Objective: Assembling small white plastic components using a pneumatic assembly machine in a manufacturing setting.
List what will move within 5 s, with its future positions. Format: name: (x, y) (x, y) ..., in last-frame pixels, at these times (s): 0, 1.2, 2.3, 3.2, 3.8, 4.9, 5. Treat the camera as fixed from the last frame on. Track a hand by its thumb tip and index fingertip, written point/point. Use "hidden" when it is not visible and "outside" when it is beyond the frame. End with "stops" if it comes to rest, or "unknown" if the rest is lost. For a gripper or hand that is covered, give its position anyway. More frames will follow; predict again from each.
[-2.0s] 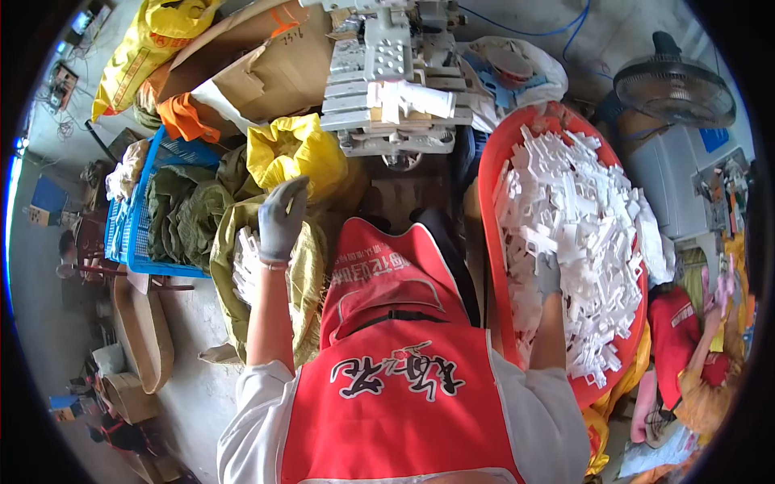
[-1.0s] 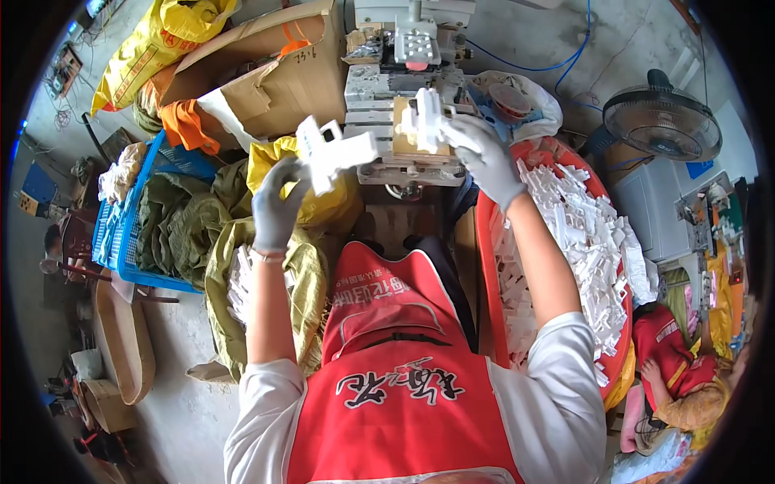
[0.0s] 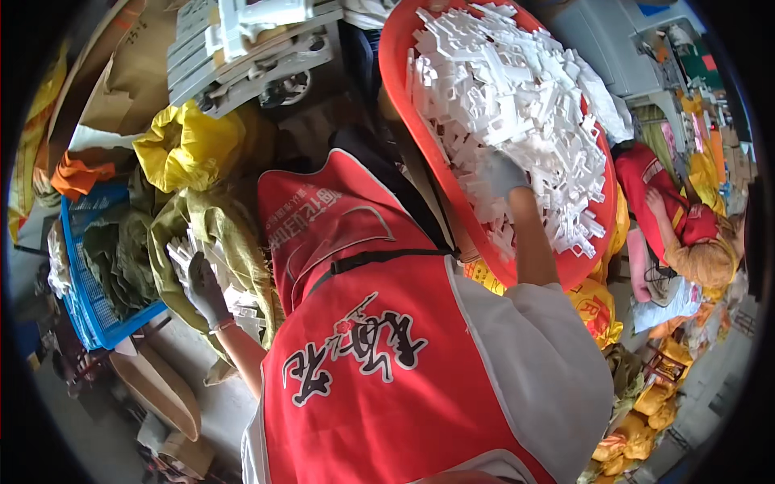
white plastic toy gun part: (252, 17) (252, 17) (163, 161) hidden hidden hidden hidden
white plastic toy gun part: hidden (485, 148) (243, 12) (257, 18) stops
left hand: (202, 263)/(198, 254) (199, 187)/(197, 174) (166, 198)/(156, 190) (186, 275)/(181, 268) (198, 256)/(196, 248) (184, 154)/(180, 138) (185, 132)/(181, 115)
right hand: (481, 171)/(480, 158) (482, 173)/(487, 152) (298, 16)/outside (466, 168)/(459, 144) (512, 116)/(513, 92) (477, 134)/(492, 113) (479, 136)/(493, 114)

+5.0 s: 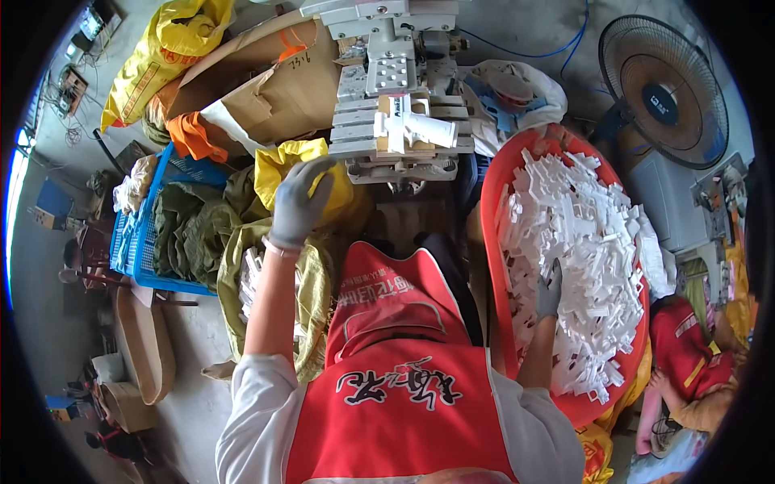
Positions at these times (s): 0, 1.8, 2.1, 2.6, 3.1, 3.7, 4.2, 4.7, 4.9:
white plastic toy gun part: (544, 254) (417, 126) (417, 126) (417, 126) (417, 126) (395, 99) (275, 225) hidden hidden
white plastic toy gun part: hidden hidden hidden hidden hidden (535, 159) (408, 121) (413, 125) (413, 125)
left hand: (329, 180)/(331, 165) (274, 262)/(274, 254) (283, 266)/(283, 256) (294, 255)/(295, 245) (303, 213)/(305, 200) (358, 124)/(356, 108) (265, 249)/(260, 241) (234, 292)/(228, 283) (239, 283)/(235, 275)
right hand: (539, 275)/(555, 259) (566, 297)/(566, 284) (549, 273)/(560, 266) (556, 282)/(557, 287) (551, 294)/(557, 282) (541, 200)/(542, 177) (449, 143)/(427, 118) (553, 250)/(556, 244) (540, 305)/(541, 293)

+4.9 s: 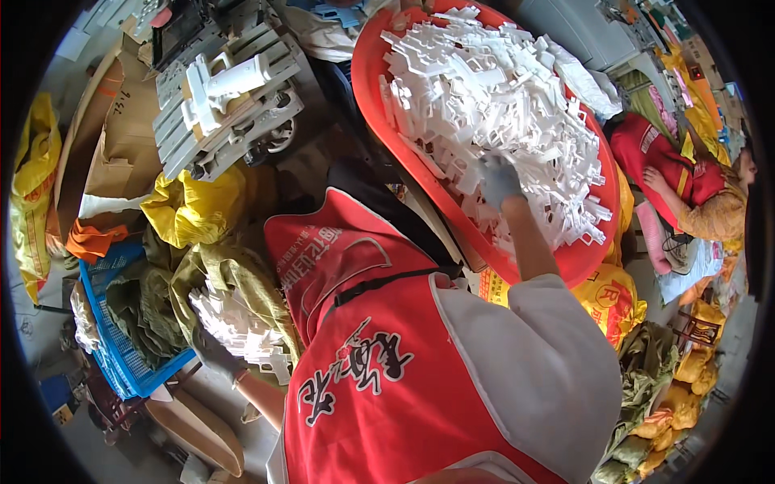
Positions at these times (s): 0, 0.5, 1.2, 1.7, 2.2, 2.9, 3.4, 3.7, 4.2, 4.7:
white plastic toy gun part: (223, 87) (223, 87) (223, 87) (191, 121) (191, 281) hidden hidden hidden hidden hidden
white plastic toy gun part: hidden (482, 156) (476, 131) (324, 42) (219, 87) stops
white plastic toy gun part: hidden hidden hidden hidden hidden hidden hidden (468, 142) (460, 131) (458, 102)
left hand: (202, 331)/(195, 326) (212, 293)/(209, 284) (187, 146)/(175, 125) (181, 160)/(165, 146) (200, 308)/(191, 304) (213, 293)/(208, 285) (220, 302)/(217, 294) (218, 288)/(214, 279) (221, 260)/(217, 248) (199, 124)/(184, 102)
right hand: (484, 176)/(479, 163) (499, 161)/(500, 145) (492, 150)/(492, 133) (380, 72)/(374, 46) (274, 81)/(252, 54) (424, 137)/(420, 127) (470, 158)/(464, 150) (476, 144)/(482, 132) (465, 155)/(467, 132) (475, 123)/(476, 107)

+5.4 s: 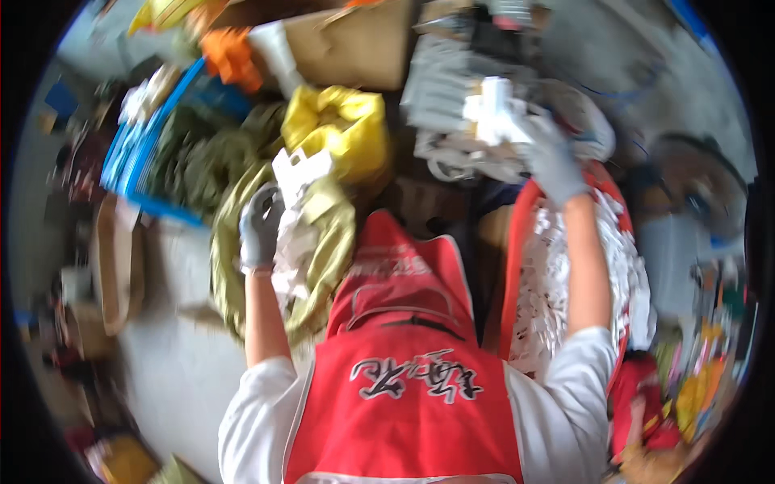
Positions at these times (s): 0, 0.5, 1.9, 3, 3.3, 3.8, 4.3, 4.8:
white plastic toy gun part: (299, 175) (277, 241) hidden hidden hidden hidden hidden hidden
white plastic toy gun part: (496, 111) (506, 119) (506, 119) (506, 119) (506, 119) (506, 119) (496, 106) (481, 145)
white plastic toy gun part: hidden hidden hidden (548, 259) (546, 250) (565, 259) (557, 115) (573, 174)
olive green woven sack: (283, 252) (285, 250) (293, 257) (266, 245) stops
left hand: (280, 200)/(275, 189) (231, 258)/(221, 253) (211, 268)/(208, 266) (324, 192)/(327, 183) (384, 157)/(390, 147) (465, 121)/(475, 95) (457, 105)/(458, 87) (434, 155)/(441, 128)
right hand: (526, 142)/(516, 116) (576, 195)/(577, 179) (387, 215)/(384, 222) (557, 281)/(565, 261) (542, 272)/(552, 253) (562, 276)/(576, 263) (573, 154)/(576, 136) (580, 206)/(588, 187)

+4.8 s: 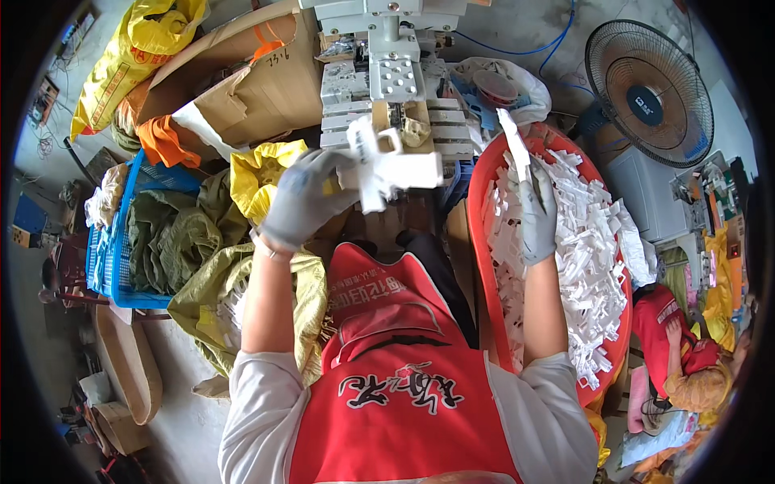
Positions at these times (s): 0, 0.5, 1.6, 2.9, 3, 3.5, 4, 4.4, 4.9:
white plastic toy gun part: (390, 167) (247, 293) hidden hidden hidden hidden hidden hidden hidden
white plastic toy gun part: (515, 145) (483, 135) (376, 123) (391, 110) (350, 121) hidden hidden hidden hidden
white plastic toy gun part: hidden hidden hidden (524, 169) (467, 131) (401, 127) (448, 139) stops
left hand: (352, 192)/(348, 164) (243, 321)/(231, 308) (252, 298)/(251, 288) (351, 134)/(350, 110) (319, 153)/(309, 128) (225, 306)/(219, 300) (216, 309)/(211, 304) (238, 269)/(240, 261) (312, 247)/(312, 236)
right hand: (523, 181)/(526, 159) (497, 174)/(501, 146) (499, 237)/(512, 226) (543, 202)/(543, 183) (504, 163)/(503, 142) (414, 143)/(405, 126) (532, 280)/(538, 274) (574, 268)/(597, 280) (528, 291)/(548, 282)

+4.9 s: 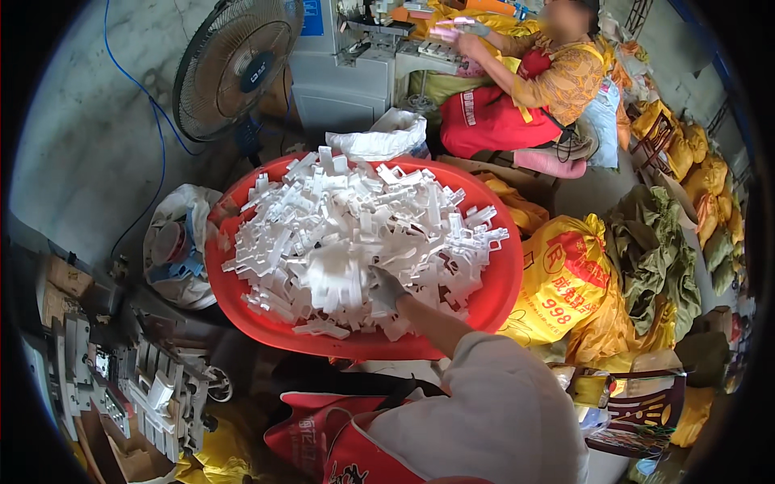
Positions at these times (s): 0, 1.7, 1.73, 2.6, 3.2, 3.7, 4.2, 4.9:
white plastic toy gun part: (154, 399) (154, 399) (154, 399) (150, 410) outside hidden hidden hidden
white plastic toy gun part: (339, 278) (303, 411) (297, 411) (232, 319) (155, 408) stops
left hand: (255, 481)/(247, 476) (298, 425)/(285, 409) (294, 424)/(284, 411) (164, 430)/(147, 421) outside outside/(275, 479) (317, 448)/(308, 442) (309, 451)/(301, 448)
right hand: (364, 290)/(364, 263) (300, 397)/(278, 380) (296, 394)/(276, 372) (264, 325)/(248, 310) (175, 387)/(157, 397) (315, 459)/(306, 457) (326, 449)/(313, 450) (325, 452)/(310, 461)

